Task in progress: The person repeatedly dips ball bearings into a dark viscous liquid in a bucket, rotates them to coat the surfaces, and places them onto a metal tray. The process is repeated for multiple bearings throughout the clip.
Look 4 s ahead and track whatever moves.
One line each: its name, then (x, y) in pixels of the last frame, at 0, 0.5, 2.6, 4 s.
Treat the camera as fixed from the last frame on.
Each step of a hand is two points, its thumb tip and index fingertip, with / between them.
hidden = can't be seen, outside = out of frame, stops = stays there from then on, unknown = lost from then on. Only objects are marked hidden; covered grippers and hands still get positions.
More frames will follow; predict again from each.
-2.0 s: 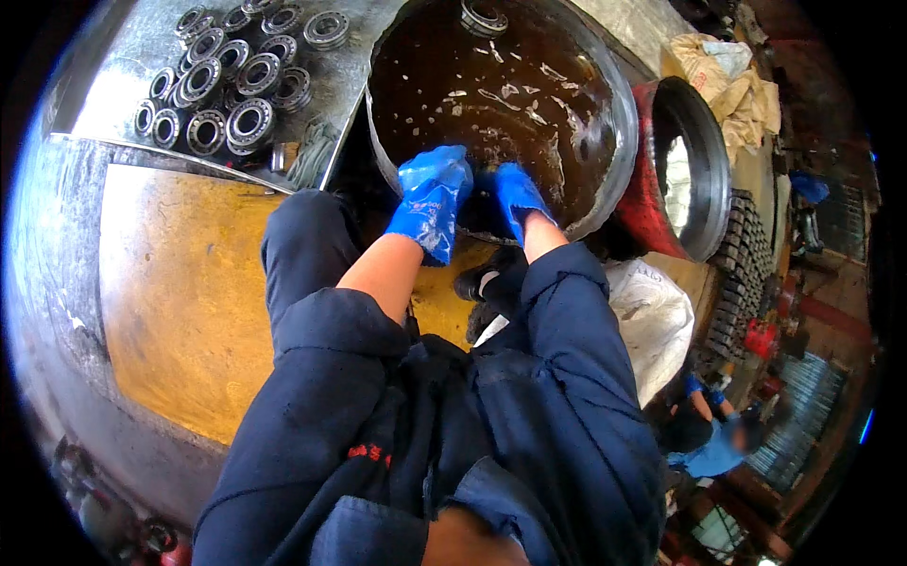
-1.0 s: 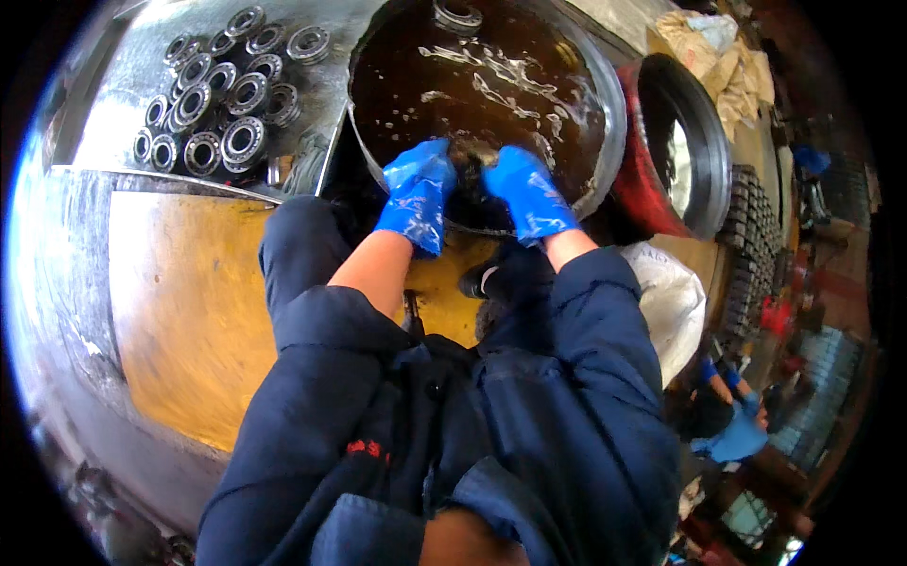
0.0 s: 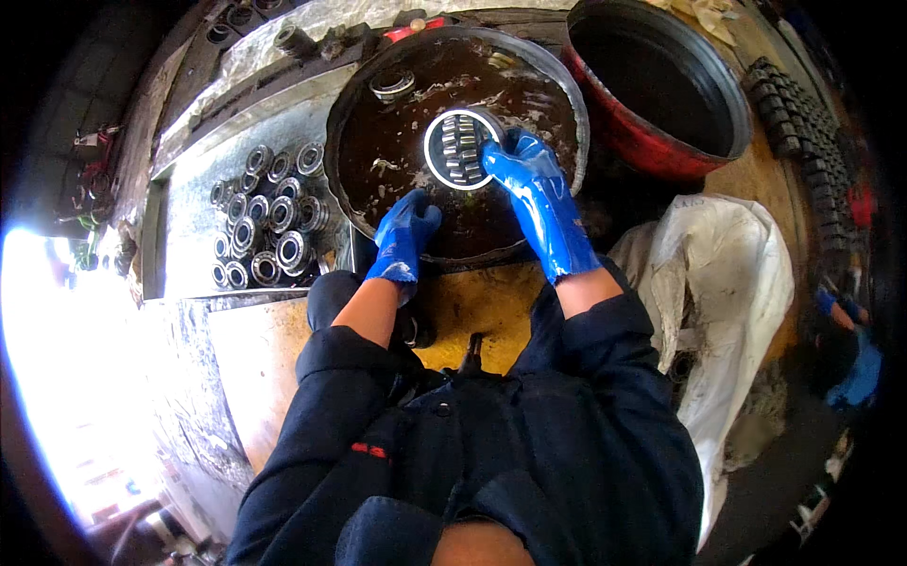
steel roller bearing: (463, 149) (459, 163) (512, 166) (489, 194)
left hand: (433, 209)/(422, 195) (401, 164)/(410, 166) (431, 146)/(445, 144) (442, 184)/(463, 178)
right hand: (487, 150)/(486, 139) (471, 156)/(470, 151) (487, 141)/(464, 142) (477, 155)/(477, 164)

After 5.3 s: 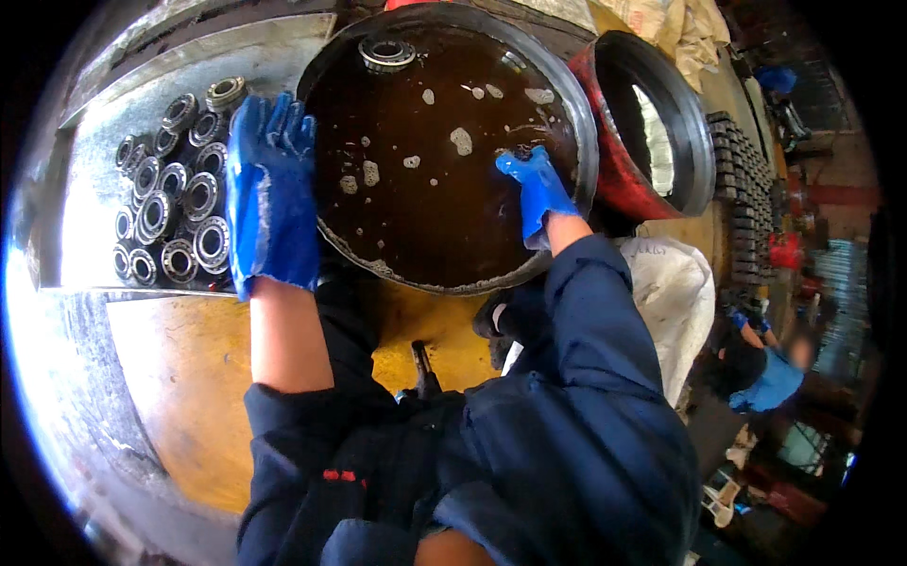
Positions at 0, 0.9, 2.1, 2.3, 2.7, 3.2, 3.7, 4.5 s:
steel roller bearing: hidden hidden (413, 183) (447, 217) (467, 226) (465, 231) (463, 233) (482, 213)
left hand: (237, 134)/(248, 103) (227, 169)/(243, 142) (233, 119)/(257, 99) (231, 104)/(256, 83) unknown
right hand: (498, 163)/(504, 162) (371, 160)/(375, 156) (398, 188)/(402, 182) (431, 220)/(439, 210) (453, 234)/(464, 223) (447, 234)/(463, 216) (469, 236)/(480, 215) (464, 218)/(478, 204)

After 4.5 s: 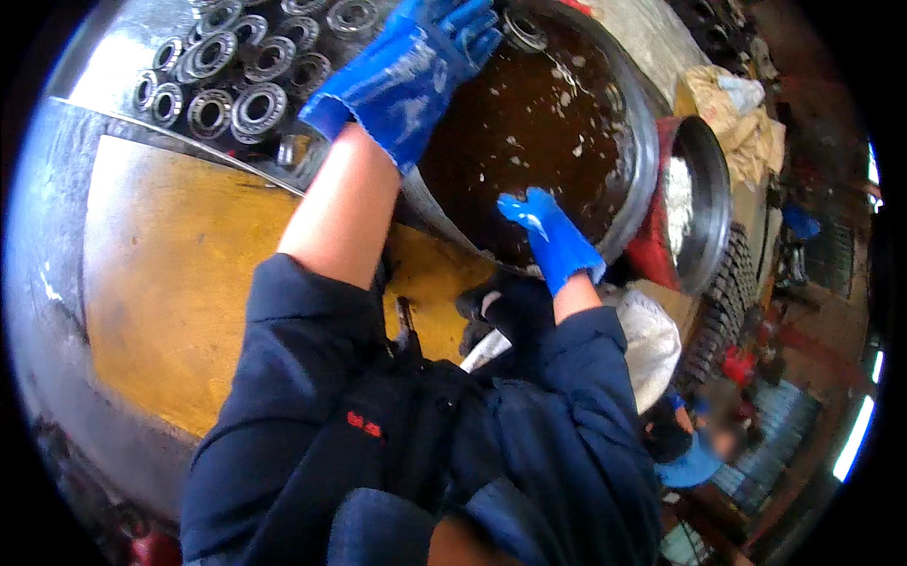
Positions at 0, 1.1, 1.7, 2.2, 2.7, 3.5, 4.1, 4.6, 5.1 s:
steel roller bearing: (516, 207) (513, 214) (523, 207) (533, 216) (532, 226) (524, 221) (516, 222) stops
right hand: (501, 204)/(513, 197) (504, 218)/(514, 208) (514, 214)/(526, 204) (520, 218)/(524, 208) (523, 226)/(529, 221) (524, 241)/(520, 227) (521, 237)/(522, 220) stops

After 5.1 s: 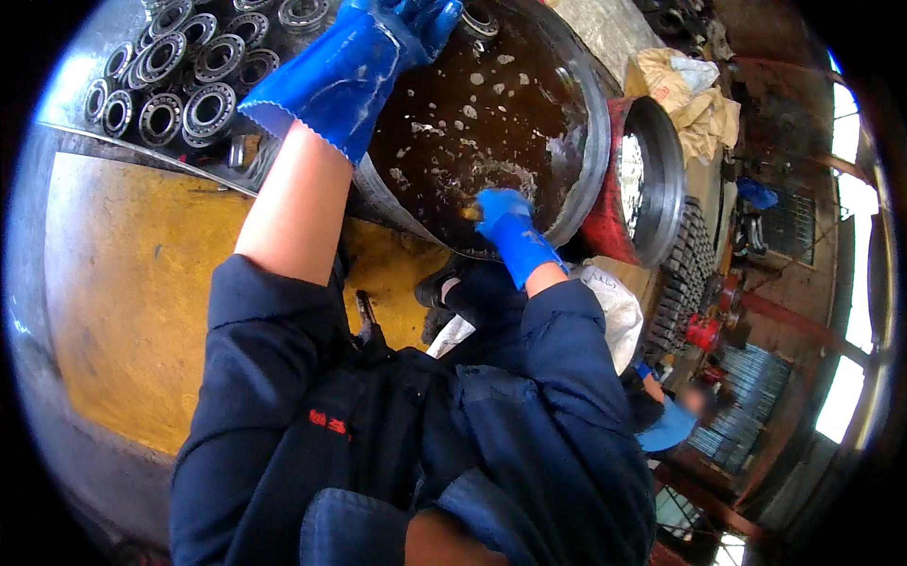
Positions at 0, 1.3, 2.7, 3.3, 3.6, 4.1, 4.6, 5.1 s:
steel roller bearing: (479, 211) (486, 205) (496, 215) (489, 204) (491, 220) (502, 224) (488, 213) (492, 220)
left hand: outside outside outside outside outside outside (442, 7)/outside outside
right hand: (483, 219)/(487, 208) (485, 225)/(485, 209) (486, 217)/(491, 208) (486, 228)/(491, 215) (485, 214)/(488, 210) (495, 223)/(504, 221) (487, 215)/(494, 207) (488, 204)/(486, 202)

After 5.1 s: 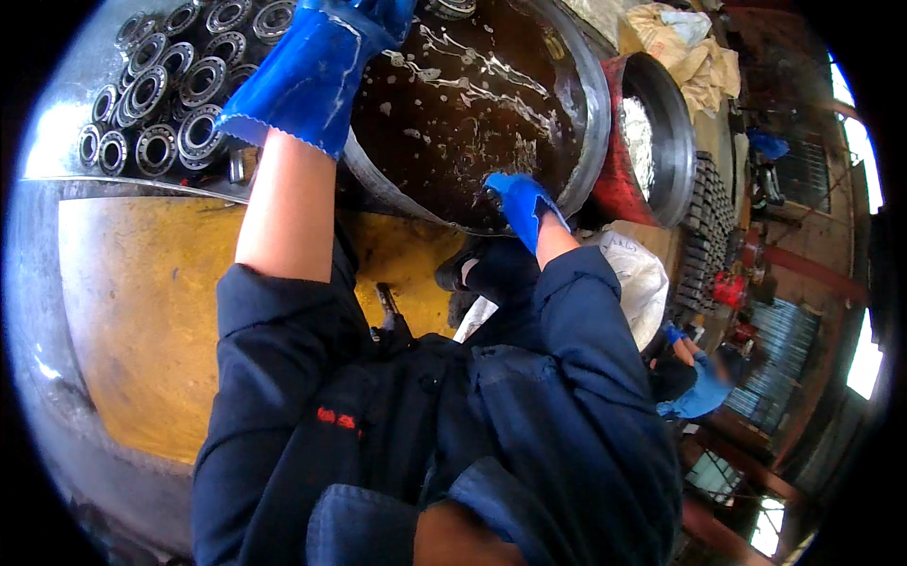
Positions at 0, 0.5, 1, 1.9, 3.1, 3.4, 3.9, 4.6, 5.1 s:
steel roller bearing: (495, 195) (508, 197) (482, 195) (500, 188) (480, 180) (501, 187) (491, 185) (472, 177) (480, 179)
right hand: (488, 180)/(486, 178) (500, 190)/(501, 182) (477, 182)/(481, 180) (490, 200)/(495, 184) (475, 198)/(480, 185) (489, 187)/(495, 180) (480, 189)/(483, 185) (474, 203)/(473, 190) (479, 197)/(479, 185)

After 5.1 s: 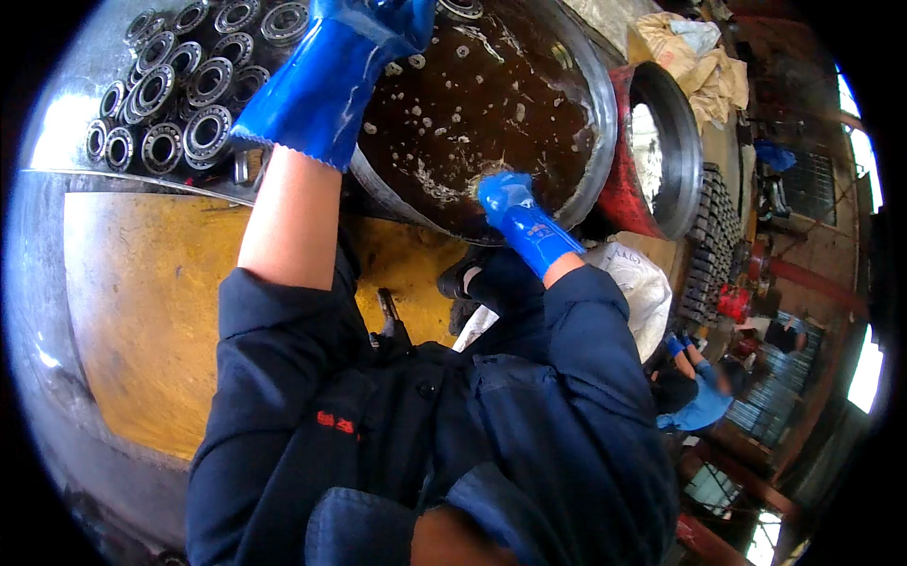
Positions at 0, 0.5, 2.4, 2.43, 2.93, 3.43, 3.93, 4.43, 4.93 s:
steel roller bearing: (490, 187) (483, 184) (560, 142) (562, 143) (559, 144) (511, 133) (508, 137) (497, 125) (463, 102)
left hand: outside outside (471, 53)/(482, 60) (473, 54)/(483, 60) (448, 77)/(448, 84) (473, 69)/(491, 89) (486, 77)/(519, 101) (476, 74)/(498, 91) (445, 47)/(478, 64)
right hand: (488, 206)/(489, 194) (489, 211)/(488, 198) (584, 162)/(572, 148) (585, 162)/(572, 148) (583, 166)/(564, 152) (557, 152)/(539, 141) (558, 141)/(537, 134) (558, 131)/(534, 116) (529, 103)/(513, 96)

